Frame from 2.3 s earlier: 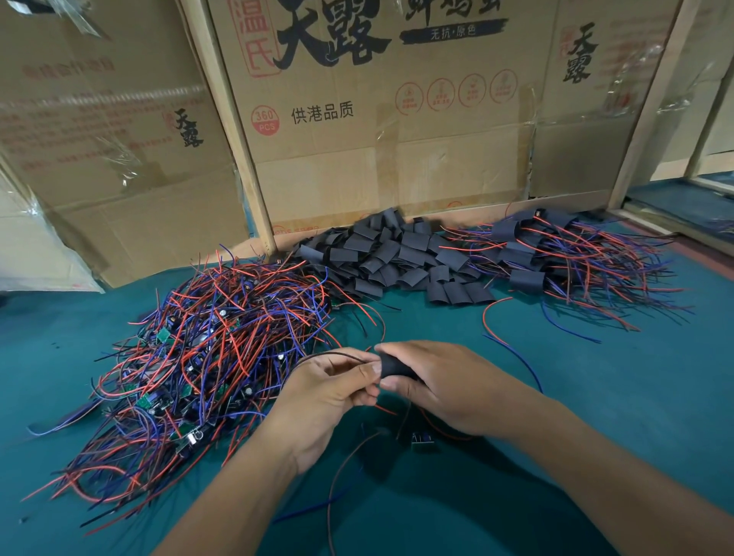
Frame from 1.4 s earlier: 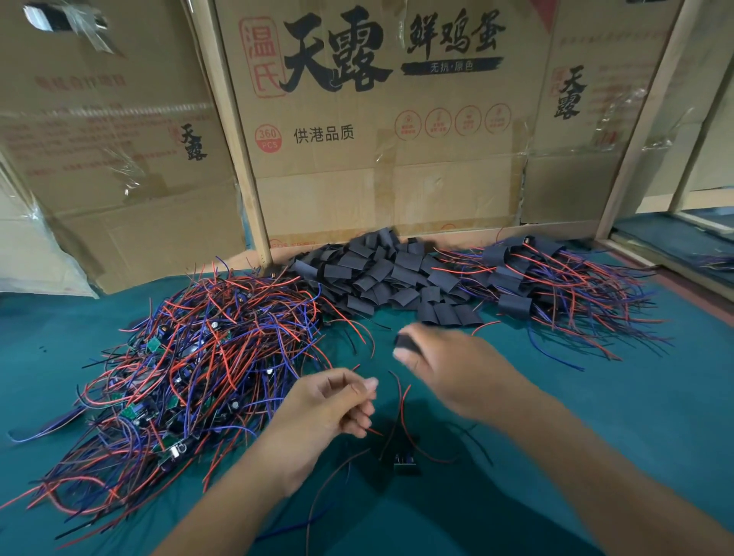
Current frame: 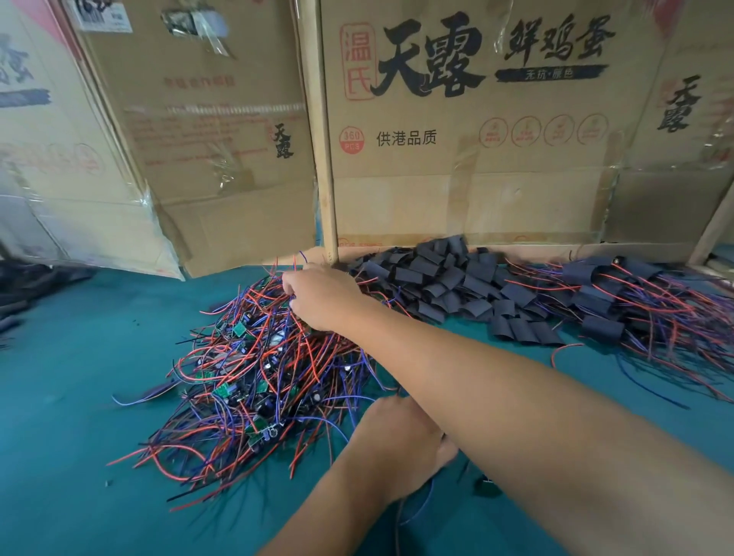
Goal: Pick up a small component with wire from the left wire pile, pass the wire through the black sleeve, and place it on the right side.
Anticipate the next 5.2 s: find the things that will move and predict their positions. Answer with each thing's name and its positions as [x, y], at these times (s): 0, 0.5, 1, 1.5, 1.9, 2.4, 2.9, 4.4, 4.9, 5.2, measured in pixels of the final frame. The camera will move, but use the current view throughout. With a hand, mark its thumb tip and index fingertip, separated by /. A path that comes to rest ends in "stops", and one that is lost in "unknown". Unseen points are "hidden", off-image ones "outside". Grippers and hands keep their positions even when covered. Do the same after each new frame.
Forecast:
small circuit board with wires: hidden hidden hidden [424, 329] [444, 367] [437, 325] [419, 346] [480, 390] [465, 382] [456, 361]
flat black sleeve: hidden hidden hidden hidden hidden hidden hidden hidden [492, 410] [491, 382]
loose red wire: hidden hidden hidden [503, 356] [543, 384] [533, 416] [533, 426] stops

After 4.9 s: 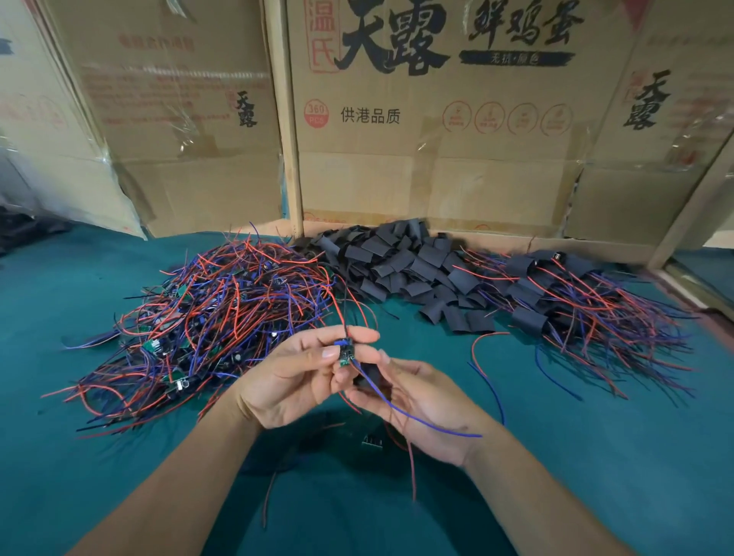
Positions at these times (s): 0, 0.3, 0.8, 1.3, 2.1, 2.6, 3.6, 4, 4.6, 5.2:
small circuit board with wires: [345, 352] [339, 332] [326, 304] [327, 311] [359, 375] [355, 373] [363, 371] [366, 372] [368, 372] [297, 375]
flat black sleeve: [372, 379] [384, 356] [408, 344] [397, 397] [398, 404] [406, 401] [414, 374] [417, 377] [399, 386] [389, 394]
left hand: [344, 351]/[374, 335] [342, 330]/[373, 310] [321, 301]/[342, 285] [324, 304]/[343, 287] [390, 363]/[390, 377] [384, 367]/[375, 380] [383, 367]/[374, 386] [383, 368]/[376, 385] [373, 360]/[378, 371] [307, 380]/[313, 362]
right hand: [375, 350]/[344, 361] [391, 346]/[363, 352] [407, 358]/[396, 338] [381, 407]/[389, 399] [383, 412]/[391, 392] [393, 410]/[399, 393] [408, 386]/[398, 354] [409, 388]/[397, 354] [385, 397]/[385, 368] [372, 399]/[373, 372]

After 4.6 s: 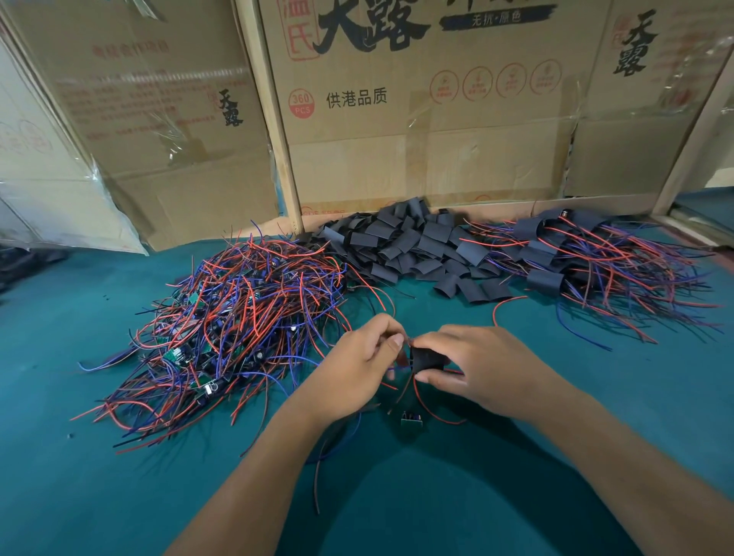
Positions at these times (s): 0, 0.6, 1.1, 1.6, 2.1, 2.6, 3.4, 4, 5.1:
small circuit board with wires: [396, 350] [323, 364] [364, 355] [398, 349] [404, 352] [408, 344] [409, 352] [412, 337] [419, 343]
flat black sleeve: [429, 360] [419, 369] [426, 356] [421, 351] [427, 352] [427, 344] [421, 352] [406, 337] [419, 343]
left hand: [399, 338]/[406, 347] [334, 368]/[337, 350] [379, 363]/[368, 347] [396, 361]/[397, 346] [394, 357]/[404, 344] [409, 342]/[407, 361] [409, 353]/[400, 357] [401, 334]/[391, 336] [408, 337]/[406, 341]
right hand: [417, 372]/[411, 344] [403, 377]/[399, 351] [412, 361]/[414, 340] [411, 359]/[410, 337] [413, 361]/[412, 342] [413, 352]/[412, 334] [411, 365]/[408, 340] [425, 342]/[427, 342] [417, 341]/[422, 350]

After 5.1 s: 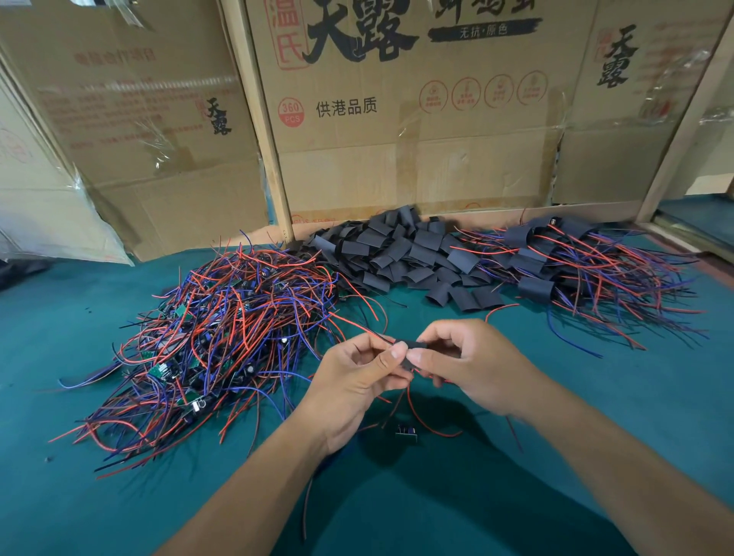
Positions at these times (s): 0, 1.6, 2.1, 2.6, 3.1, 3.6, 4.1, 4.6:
small circuit board with wires: hidden hidden hidden hidden [399, 309] [435, 263] [375, 311] [372, 316]
left hand: [401, 349]/[399, 352] [363, 355]/[342, 356] unknown
right hand: [411, 353]/[416, 362] [261, 254]/[263, 257] [249, 276]/[252, 278] [311, 252]/[312, 261] [405, 300]/[396, 311] [444, 261]/[430, 258] [380, 315]/[380, 312] [386, 314]/[379, 306]

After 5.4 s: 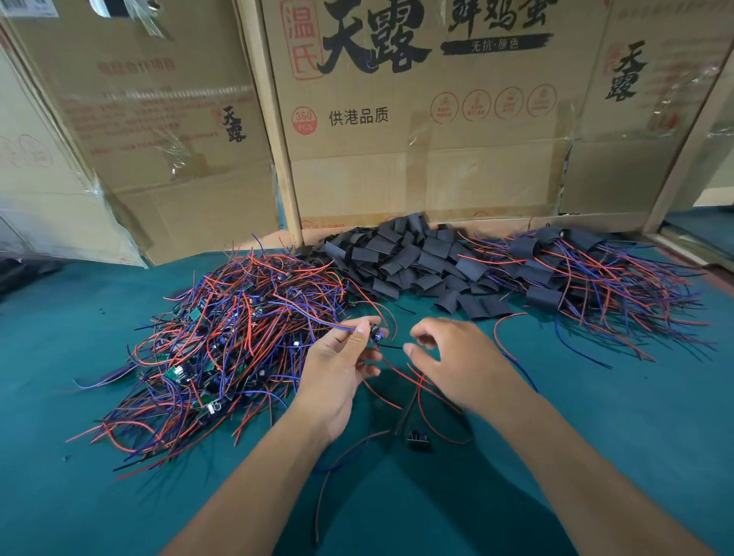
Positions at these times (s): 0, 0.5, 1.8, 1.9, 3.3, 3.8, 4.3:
small circuit board with wires: [376, 334] [374, 339] [374, 339] [376, 339] hidden [417, 389] [418, 389]
flat black sleeve: hidden hidden [413, 379] [375, 392] [402, 392] [403, 342] [428, 321]
left hand: [367, 325]/[381, 322] [359, 328]/[378, 327] [384, 342]/[383, 330] [384, 342]/[383, 331] [353, 322]/[373, 319] [360, 318]/[383, 317] [376, 317]/[391, 340]
right hand: [406, 342]/[410, 336] [465, 281]/[476, 294] [396, 373]/[400, 384] [369, 390]/[372, 399] [391, 402]/[377, 371] [397, 355]/[392, 319] [411, 336]/[413, 319]

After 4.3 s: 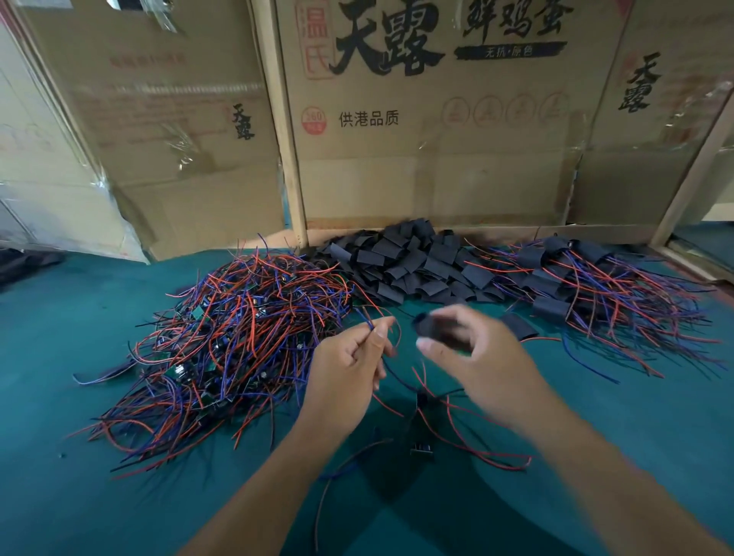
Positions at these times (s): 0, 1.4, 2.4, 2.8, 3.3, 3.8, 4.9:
small circuit board with wires: [423, 398] [426, 403] [440, 383] [445, 375] [434, 368] [432, 359] [431, 356]
flat black sleeve: [436, 329] [399, 316] [415, 376] [414, 356] [408, 351] stops
left hand: [383, 323]/[396, 347] [393, 353]/[380, 305] [367, 327]/[366, 352] [392, 343]/[392, 336] [412, 355]/[411, 332] [408, 349]/[411, 332] [404, 347]/[414, 347]
right hand: [418, 343]/[420, 326] [379, 326]/[392, 311] [408, 395]/[414, 377] [414, 376]/[418, 363] [412, 381]/[418, 333] [430, 374]/[431, 361] [436, 358]/[438, 358]

